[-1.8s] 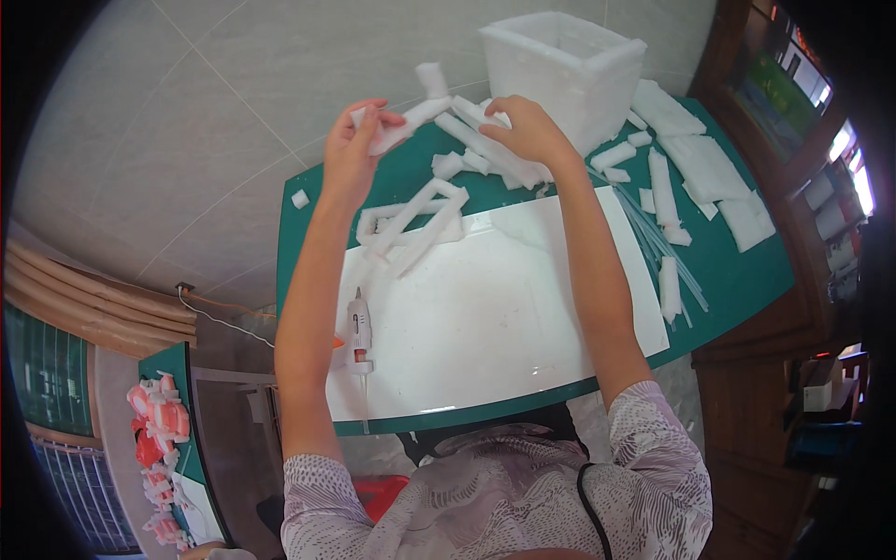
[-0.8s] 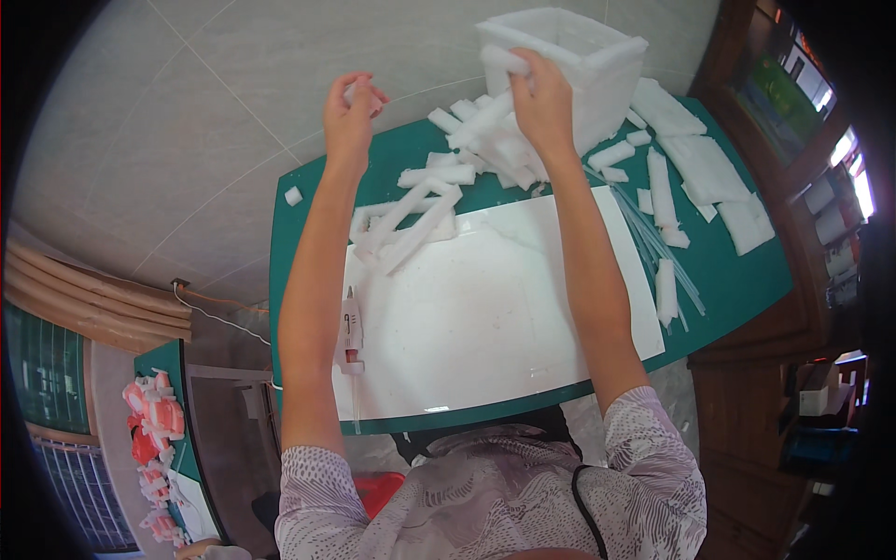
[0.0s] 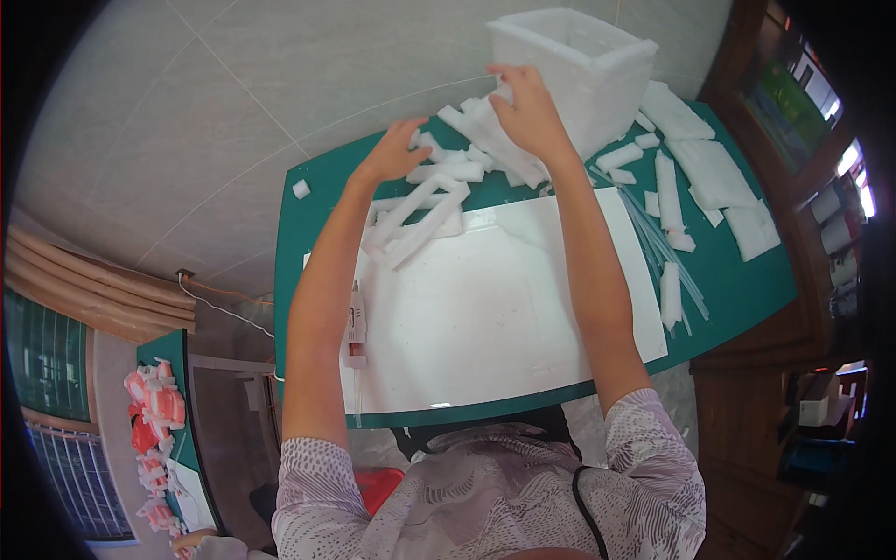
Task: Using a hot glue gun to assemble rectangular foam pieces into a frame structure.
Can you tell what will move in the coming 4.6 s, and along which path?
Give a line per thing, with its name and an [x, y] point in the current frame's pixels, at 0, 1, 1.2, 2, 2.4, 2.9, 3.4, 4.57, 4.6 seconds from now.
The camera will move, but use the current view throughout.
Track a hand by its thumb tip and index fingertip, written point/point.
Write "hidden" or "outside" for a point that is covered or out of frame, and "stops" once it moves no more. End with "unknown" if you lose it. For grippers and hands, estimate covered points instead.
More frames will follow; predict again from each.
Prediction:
rectangular white foam frame: [417, 221] [408, 154] [394, 158] [407, 146] [405, 154] [415, 171] [450, 169] [420, 173] [422, 172]
left hand: [427, 144]/[422, 121] [399, 159]/[408, 150] [399, 131]/[410, 134] [433, 99]/[431, 110] [427, 101]/[426, 115] [397, 117]/[401, 139] [377, 71]/[425, 104] [450, 136]/[456, 144] [450, 135]/[457, 143]
right hand: [493, 95]/[497, 66] [431, 157]/[411, 120] [426, 145]/[411, 115] [453, 103]/[430, 81] [455, 101]/[432, 83] [454, 109]/[433, 99] [466, 101]/[467, 84] [469, 120]/[474, 113] [470, 119]/[474, 113]

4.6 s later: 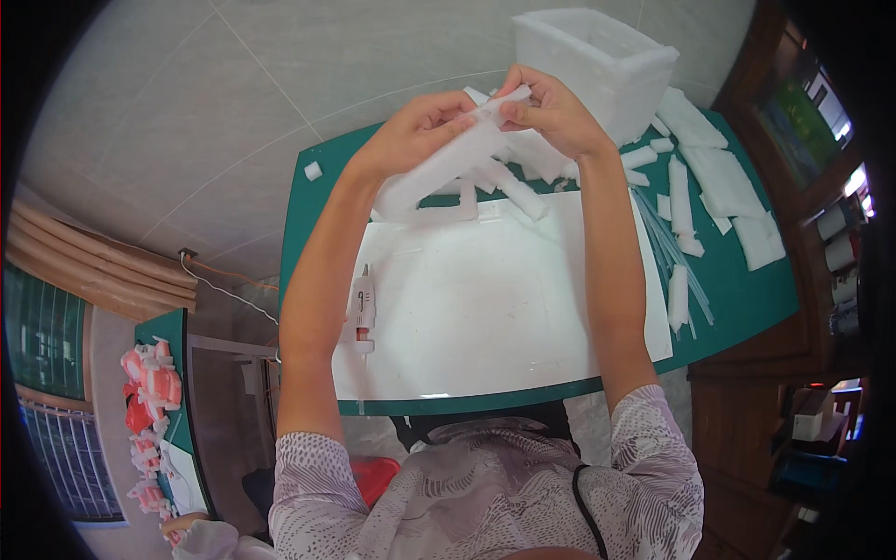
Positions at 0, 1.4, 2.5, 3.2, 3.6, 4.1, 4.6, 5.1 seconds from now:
rectangular white foam frame: [445, 158] [434, 113] [420, 78] [446, 92] [429, 81] [442, 83] [426, 78] [412, 100]
flat white foam strip: hidden hidden hidden hidden hidden hidden [477, 157] [474, 93]
left hand: [475, 124]/[481, 132] [388, 59]/[398, 60] [425, 88]/[428, 85] [440, 79]/[443, 87] [440, 91]/[437, 87] [449, 102]/[447, 91] [426, 109]/[426, 106] [403, 118]/[394, 112]
right hand: [497, 109]/[501, 104] [465, 141]/[462, 117] [435, 129]/[450, 124] [465, 106]/[459, 96] [442, 121]/[445, 116] [443, 128]/[439, 123] [424, 172]/[421, 164] [488, 140]/[493, 114]

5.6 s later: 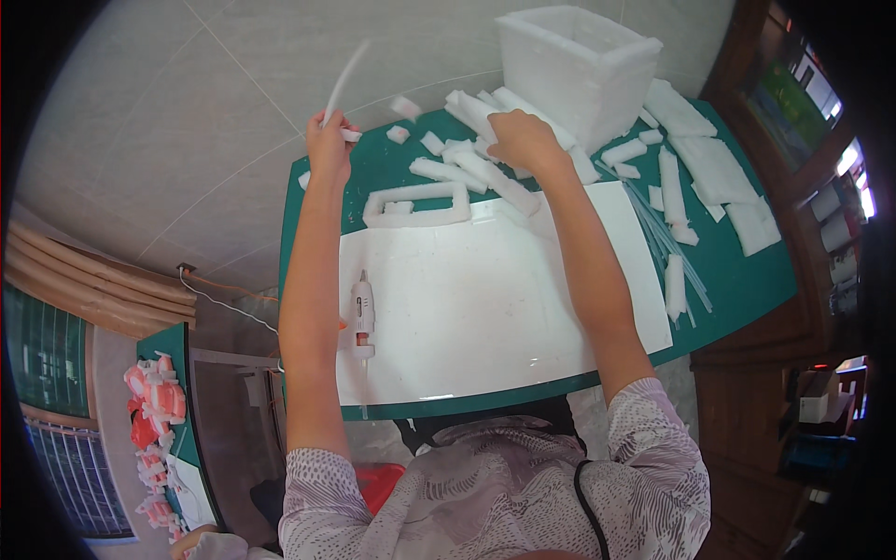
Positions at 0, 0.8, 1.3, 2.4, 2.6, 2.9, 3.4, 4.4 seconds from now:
rectangular white foam frame: [340, 90] [418, 128] [428, 124] [471, 109] [477, 105] [471, 105] [466, 101] hidden
rectangular white foam frame: [417, 206] [417, 206] [417, 206] [417, 206] [417, 206] [414, 202] [409, 157] [421, 133]
left hand: [343, 111]/[336, 107] [439, 129]/[424, 96] [444, 125]/[425, 108] [434, 134]/[428, 108] [436, 196]/[433, 179] [448, 217]/[445, 205] [413, 155]/[413, 153] [427, 128]/[417, 137]
right hand: [492, 152]/[501, 141] [456, 128]/[444, 115] [449, 118]/[436, 107] [472, 96]/[473, 88] [469, 122]/[468, 116] [467, 120]/[460, 107] [441, 154]/[414, 136] [430, 129]/[428, 115]

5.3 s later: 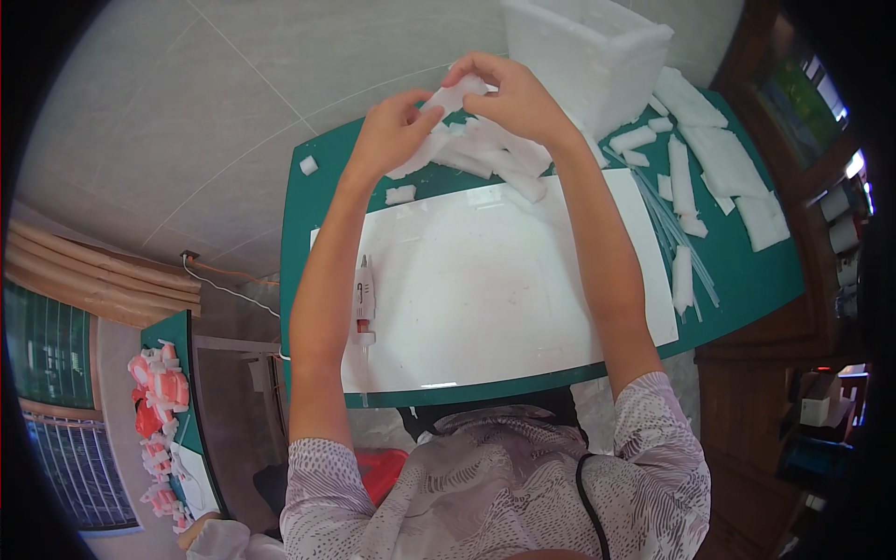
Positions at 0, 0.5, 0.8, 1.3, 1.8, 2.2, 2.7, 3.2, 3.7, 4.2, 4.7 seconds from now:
rectangular white foam frame: [431, 129] [422, 140] [422, 142] [425, 165] [355, 161] [335, 128] [376, 130] [398, 117] [424, 94] [419, 102] [351, 87]
left hand: [443, 110]/[434, 100] [430, 109]/[422, 101] [419, 115]/[420, 109] [431, 148]/[435, 144] [374, 115]/[380, 110] [297, 92]/[306, 80] [321, 101]/[324, 92] [349, 82]/[348, 74] [415, 105]/[417, 111] [417, 105]/[418, 112] [395, 115]/[393, 127]
right hand: [473, 102]/[455, 86] [432, 111]/[432, 90] [430, 114]/[429, 99] [460, 140]/[447, 133] [502, 84]/[489, 67] [491, 84]/[479, 63] [452, 114]/[435, 80] [424, 143]/[440, 128] [429, 122]/[436, 117] [431, 120]/[432, 125] [441, 121]/[437, 123]

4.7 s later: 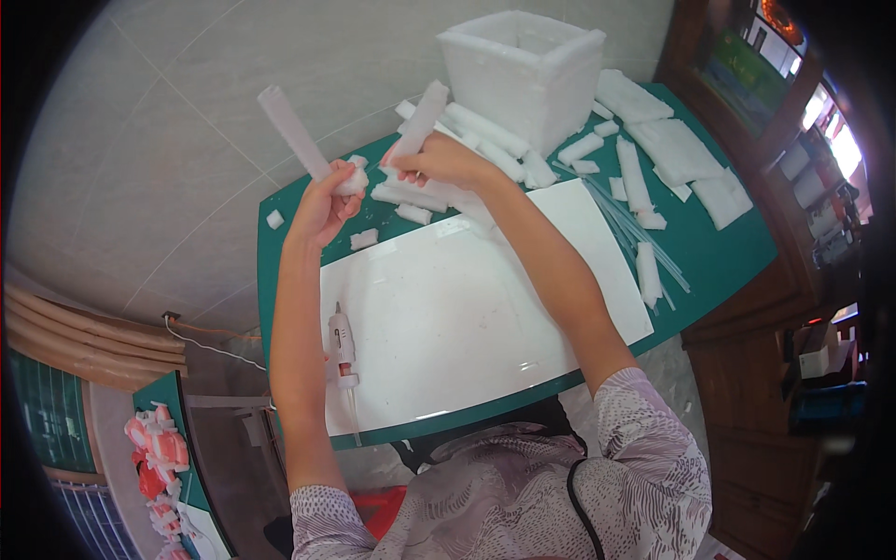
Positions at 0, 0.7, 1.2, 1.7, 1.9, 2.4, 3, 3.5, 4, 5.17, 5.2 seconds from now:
rectangular white foam frame: [302, 144] [258, 184] [350, 136] [327, 138] [327, 130] [309, 115] [311, 164] [302, 171] [314, 170] [317, 149] [319, 149]
flat white foam strip: [417, 126] [451, 79] [437, 120] stops
left hand: [348, 164]/[348, 175] [299, 187]/[317, 208] [377, 150]/[397, 176] [366, 137]/[385, 164] [365, 130]/[385, 152] [348, 143]/[361, 170] [361, 147]/[365, 156] [345, 157]/[353, 168] [359, 159]/[365, 176] [382, 135]/[394, 143] [381, 132]/[393, 141]
right hand: [392, 163]/[389, 166] [437, 129]/[455, 124] [399, 190]/[378, 150] [385, 177]/[368, 160] [390, 169]/[371, 153] [382, 166]/[361, 149] [371, 165]/[376, 149] [365, 182]/[373, 180] [380, 181]/[381, 183] [389, 143]/[400, 161] [389, 141]/[400, 157]

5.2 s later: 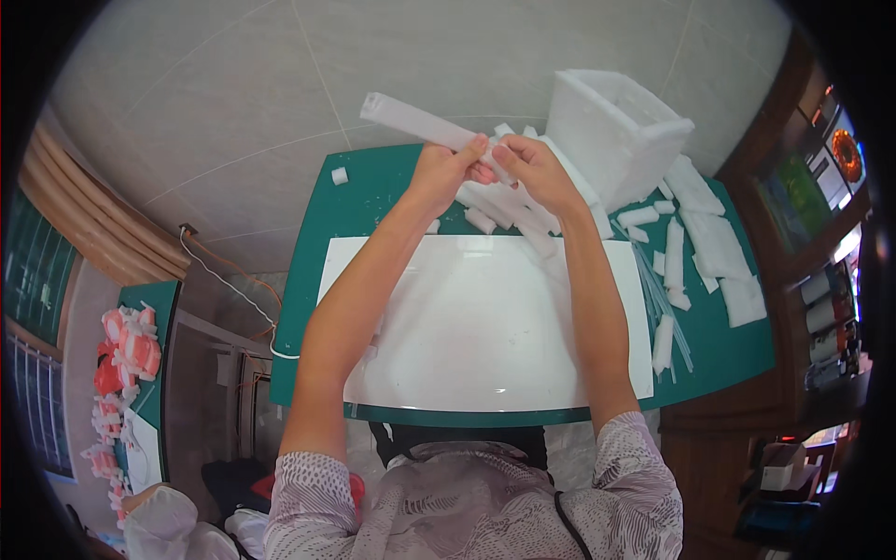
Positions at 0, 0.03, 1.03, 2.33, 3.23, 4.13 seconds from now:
rectangular white foam frame: [430, 127] [431, 129] [464, 179] [451, 186] stops
long white foam strip: hidden hidden hidden [563, 139] [521, 341] [521, 341]
left hand: [488, 141]/[494, 153] [488, 138]/[494, 150] [464, 190]/[443, 200] [323, 294]/[330, 289] [301, 350]/[301, 341] [306, 359]/[307, 350]
right hand: [494, 151]/[494, 170] [495, 149]/[495, 167] [576, 166]/[576, 153] [608, 192]/[611, 172] [577, 267]/[577, 245] [571, 195]/[572, 188]

